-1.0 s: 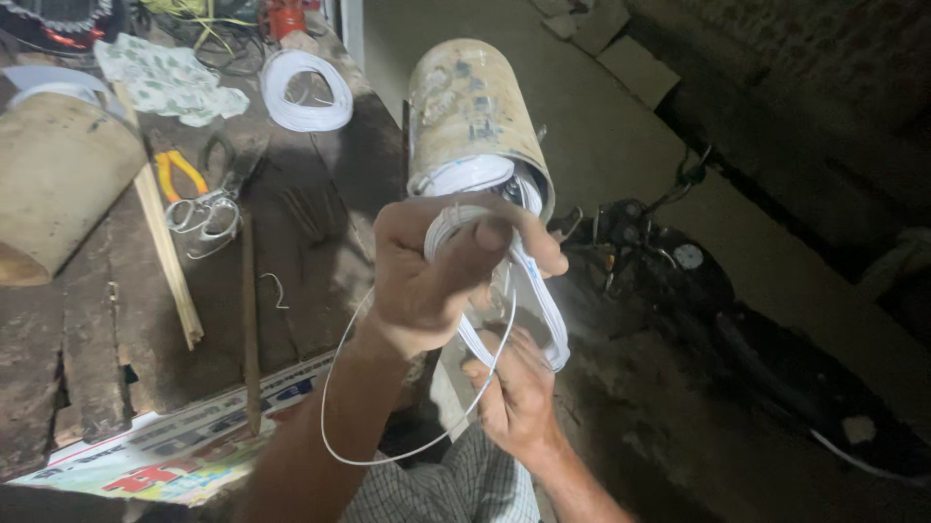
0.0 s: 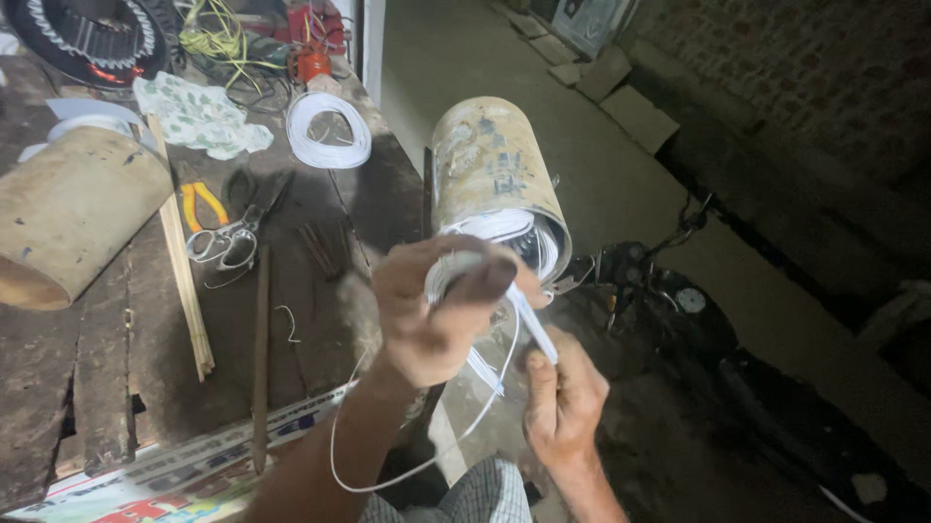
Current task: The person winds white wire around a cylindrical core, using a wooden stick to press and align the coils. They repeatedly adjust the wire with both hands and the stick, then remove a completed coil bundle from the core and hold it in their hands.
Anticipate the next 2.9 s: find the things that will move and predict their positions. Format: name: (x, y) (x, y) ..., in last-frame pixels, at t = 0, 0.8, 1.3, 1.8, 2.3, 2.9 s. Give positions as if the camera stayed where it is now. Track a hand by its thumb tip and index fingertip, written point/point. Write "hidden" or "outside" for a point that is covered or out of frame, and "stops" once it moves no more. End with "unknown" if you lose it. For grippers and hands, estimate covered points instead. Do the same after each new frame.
long white wire coil bundle: (516, 308) (495, 324) (504, 342) (659, 315) (553, 369) (523, 348)
left hand: (505, 273)/(524, 287) (443, 195)/(467, 227) (465, 219)/(487, 229) (544, 341)/(530, 313) (548, 391)/(558, 373) (513, 372)/(524, 357)
right hand: (536, 357)/(542, 338) (496, 460)/(541, 388) (503, 468)/(508, 432) (617, 434)/(657, 402) (587, 458)/(632, 403) (511, 431)/(580, 343)

